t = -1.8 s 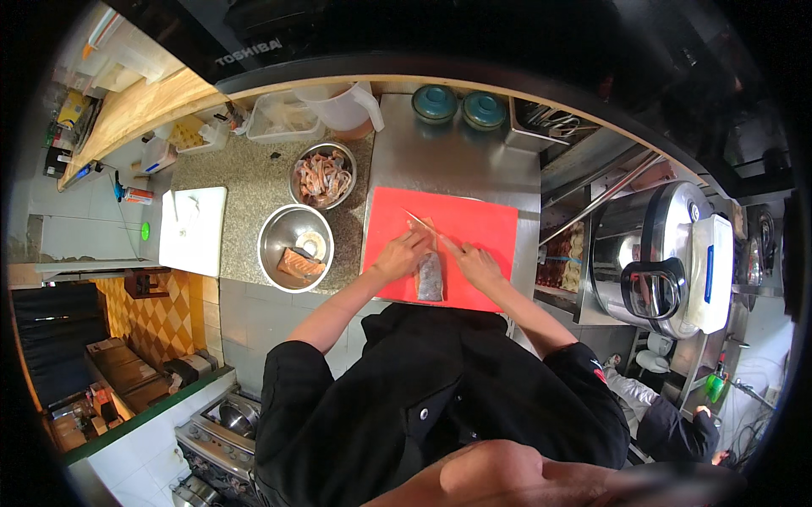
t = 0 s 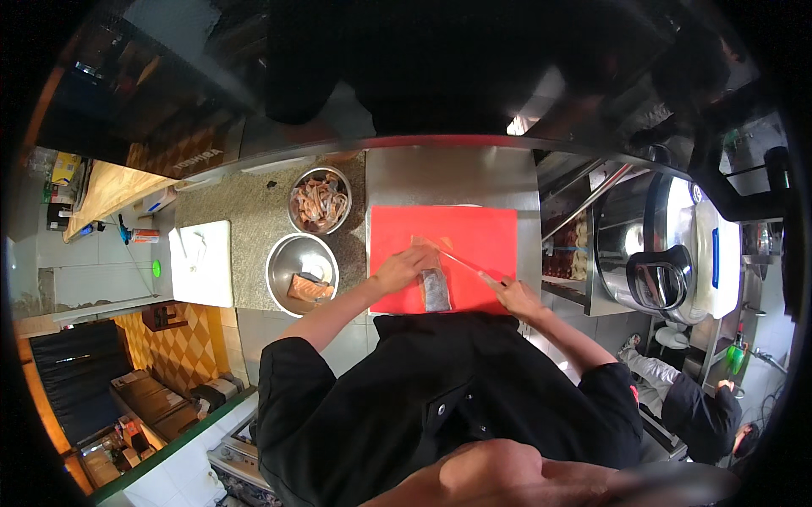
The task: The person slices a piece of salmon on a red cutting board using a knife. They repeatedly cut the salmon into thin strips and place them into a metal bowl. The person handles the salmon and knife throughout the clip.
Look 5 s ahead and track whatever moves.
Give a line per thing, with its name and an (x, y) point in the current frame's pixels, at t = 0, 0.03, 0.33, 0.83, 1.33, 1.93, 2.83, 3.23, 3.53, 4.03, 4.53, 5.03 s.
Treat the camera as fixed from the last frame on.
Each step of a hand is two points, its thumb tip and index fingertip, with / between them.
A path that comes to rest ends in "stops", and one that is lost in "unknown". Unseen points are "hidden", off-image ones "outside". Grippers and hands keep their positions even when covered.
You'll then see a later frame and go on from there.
kitchen knife: (472, 267) (471, 270) (445, 256) (442, 256) (463, 263) (436, 255) (474, 272) (438, 260) (455, 267) (441, 265) (468, 277) (441, 269)
left hand: (419, 271)/(431, 260) (419, 273)/(431, 263) (419, 273)/(430, 262) (419, 274)/(431, 261) (418, 272)/(430, 260) (422, 277)/(431, 266) (419, 280)/(431, 269) (421, 283)/(432, 271) (421, 281)/(432, 269) (424, 287)/(434, 274) stops
right hand: (497, 291)/(478, 269) (497, 294)/(479, 272) (472, 281)/(452, 259) (476, 277)/(450, 255) (494, 286)/(470, 266) (465, 273)/(442, 255) (500, 293)/(480, 274) (461, 275)/(438, 258) (482, 286)/(462, 269) (470, 282)/(448, 266) (501, 298)/(476, 279) (471, 289)/(446, 272)

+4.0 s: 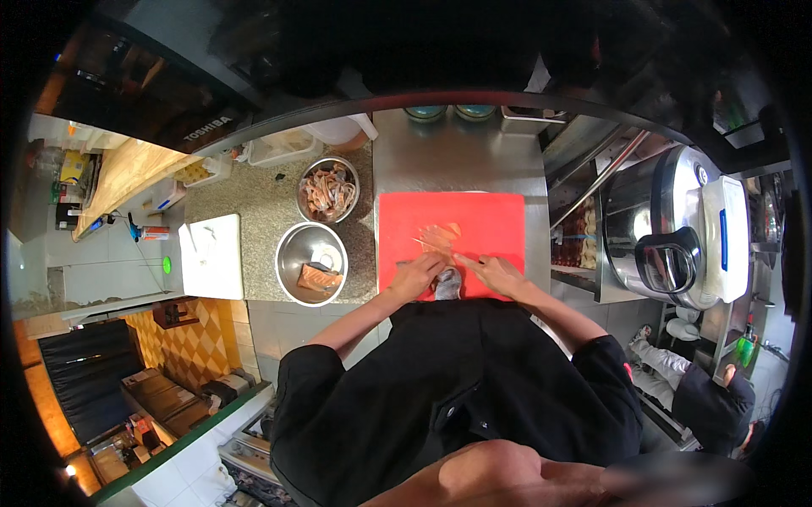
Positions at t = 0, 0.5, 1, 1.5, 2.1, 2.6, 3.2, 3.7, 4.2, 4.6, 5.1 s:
kitchen knife: (450, 253) (478, 265) (451, 258) (489, 273) (449, 263) (493, 277) (496, 246) (459, 269) (480, 249) (452, 262) (493, 247)
salmon piece with silver skin: (447, 275) (446, 276) (447, 278) (446, 279) (447, 281) (444, 281) (419, 229) (400, 217) (417, 260) (414, 257) (413, 242)
pile of thin salmon strips: (440, 236) (440, 236) (440, 236) (440, 236) (440, 236) (440, 236) (440, 236) (440, 236) (440, 236) (451, 236) (486, 225)
left hand: (434, 275)/(444, 263) (433, 276)/(444, 262) (435, 280)/(445, 267) (434, 280)/(445, 266) (434, 283)/(445, 270) (433, 282)/(445, 270) (394, 211)/(402, 203) (386, 240)/(384, 240) (432, 304)/(430, 300) (416, 303)/(412, 296) (410, 248)/(401, 238)
right hand: (480, 270)/(458, 254) (511, 286)/(486, 267) (481, 277)/(456, 260) (517, 297)/(496, 276) (475, 277)/(450, 260) (520, 302)/(503, 281) (503, 270)/(502, 246) (475, 290)/(466, 268) (484, 278)/(482, 255) (465, 286)/(459, 263) (499, 276)/(500, 253)

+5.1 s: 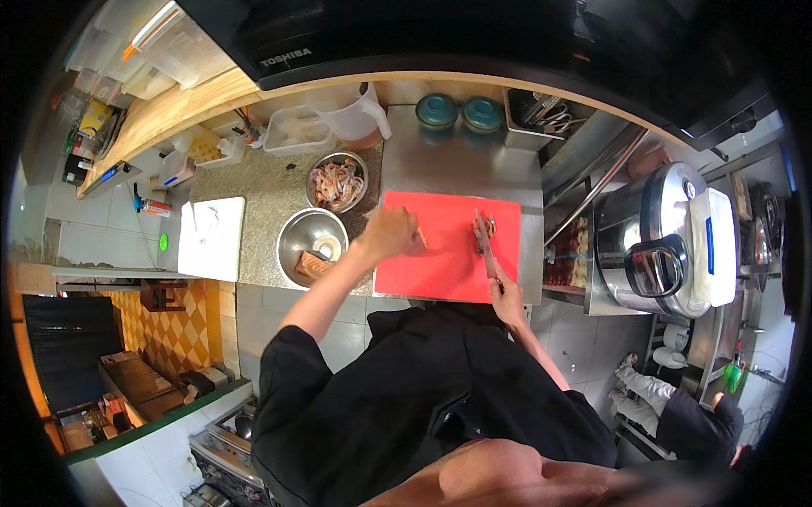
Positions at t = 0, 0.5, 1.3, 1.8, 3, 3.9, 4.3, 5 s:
kitchen knife: (488, 251) (490, 248) (458, 244) (482, 256) (430, 236) (434, 241) (429, 242) (427, 244)
salmon piece with silver skin: (414, 236) (414, 241) (415, 247) (417, 253) (418, 255) (419, 258) stops
left hand: (410, 241)/(403, 231) (404, 202)/(397, 202) (415, 291)/(422, 287) (412, 260)/(422, 250) (410, 254)/(420, 242) (412, 258)/(422, 248) (410, 260)/(419, 248) (409, 265)/(421, 252)
right hand: (492, 280)/(495, 257) (496, 280)/(500, 259) (471, 267)/(464, 246) (492, 280)/(490, 258) (451, 253)/(431, 236) (458, 260)/(438, 242) (458, 260)/(435, 242) (452, 261)/(430, 242)

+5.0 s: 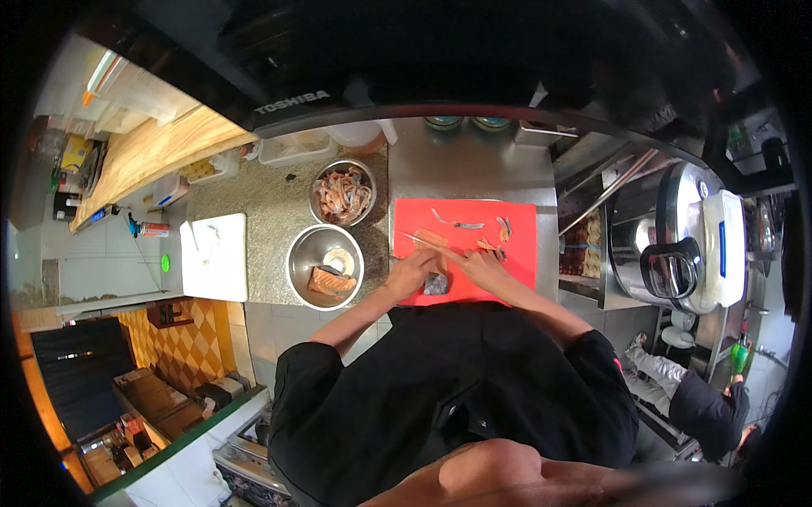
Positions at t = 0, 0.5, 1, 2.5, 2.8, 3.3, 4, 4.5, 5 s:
kitchen knife: (441, 250) (470, 263) (456, 260) (445, 266) (450, 268) (449, 272) (477, 283) (469, 267) (450, 262)
salmon piece with silver skin: (435, 270) (434, 268) (436, 271) (434, 282) (436, 280) (434, 284) (435, 287) (434, 280) (433, 278)
left hand: (424, 273)/(436, 259) (425, 277)/(437, 263) (427, 275)/(436, 264) (428, 288)/(437, 275) (427, 288)/(434, 276) (429, 292)/(439, 280) stops
right hand: (468, 265)/(444, 248) (494, 282)/(476, 265) (486, 281)/(465, 262) (473, 284)/(449, 265) (483, 289)/(460, 270) (478, 292)/(456, 273) (503, 306)/(484, 287) (484, 290)/(475, 267) (469, 285)/(457, 260)

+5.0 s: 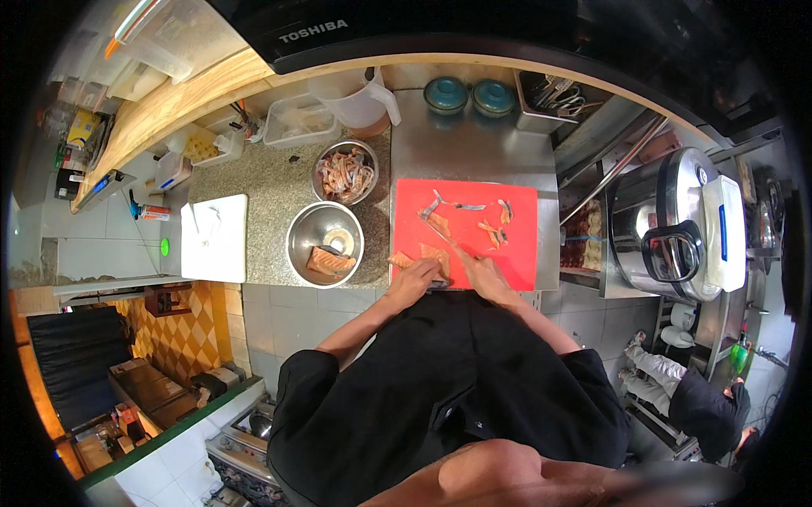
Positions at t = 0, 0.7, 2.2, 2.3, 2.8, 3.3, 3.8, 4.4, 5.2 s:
kitchen knife: (452, 245) (513, 254) (434, 258) (435, 258) (491, 274) (468, 271) (497, 257) (477, 253) (468, 241)
salmon piece with silver skin: (434, 261) (435, 263) (434, 274) (435, 276) (436, 267) (401, 259) (425, 189) (432, 242) (436, 237)
left hand: (429, 280)/(439, 266) (431, 278)/(439, 266) (428, 281)/(436, 272) (429, 282)/(437, 272) (423, 281)/(431, 272) (402, 255)/(399, 251) (424, 209)/(430, 201) (436, 274)/(438, 266) (428, 250)/(436, 241)
right hand: (470, 269)/(459, 243) (523, 281)/(519, 258) (461, 275)/(439, 255) (463, 277)/(441, 256) (515, 303)/(499, 281) (483, 291)/(475, 269) (502, 282)/(503, 259) (489, 277)/(483, 256) (490, 263)/(477, 241)

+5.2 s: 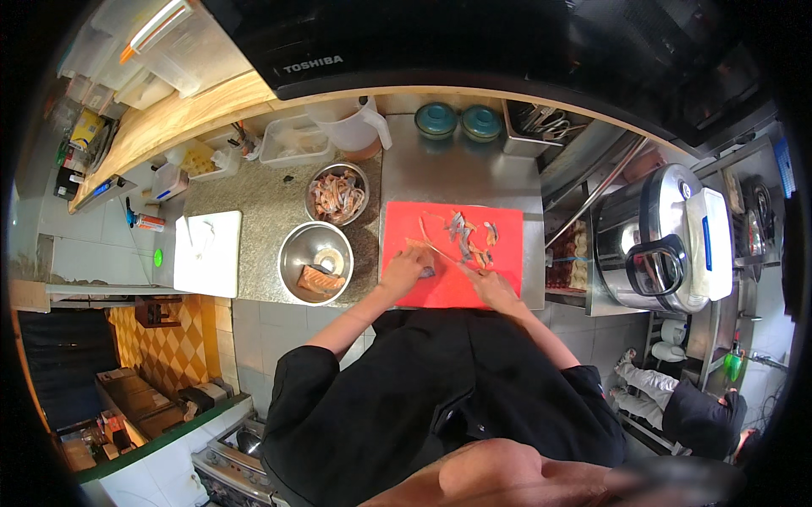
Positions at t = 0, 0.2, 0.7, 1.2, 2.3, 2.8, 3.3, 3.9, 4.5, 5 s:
kitchen knife: (454, 262) (461, 269) (454, 262) (475, 261) (438, 256) (480, 279) (444, 263) (435, 260) (444, 269) (465, 279)
right hand: (476, 283)/(463, 262) (483, 291)/(468, 267) (471, 285)/(461, 262) (487, 295)/(483, 270) (461, 272)/(441, 255) (505, 300)/(484, 280) (465, 280)/(445, 261) (462, 282)/(441, 262) (468, 291)/(448, 268) (486, 301)/(467, 279)

